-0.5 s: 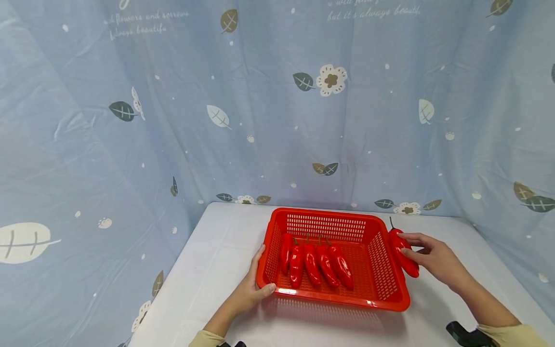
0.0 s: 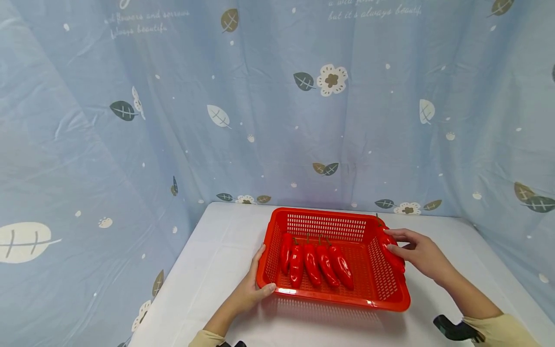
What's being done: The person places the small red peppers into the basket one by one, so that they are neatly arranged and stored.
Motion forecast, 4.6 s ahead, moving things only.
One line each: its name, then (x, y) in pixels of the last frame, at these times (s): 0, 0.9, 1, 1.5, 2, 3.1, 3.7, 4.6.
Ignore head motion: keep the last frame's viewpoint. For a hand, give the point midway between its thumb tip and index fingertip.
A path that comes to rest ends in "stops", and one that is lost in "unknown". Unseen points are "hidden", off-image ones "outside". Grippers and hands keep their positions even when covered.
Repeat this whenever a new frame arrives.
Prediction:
small red pepper: (390, 249) (376, 239) (374, 238) (365, 234) (358, 238) (356, 260) (355, 264) (355, 269)
right hand: (387, 243) (372, 233) (370, 232) (361, 227) (354, 233) (350, 254) (350, 258) (350, 263)

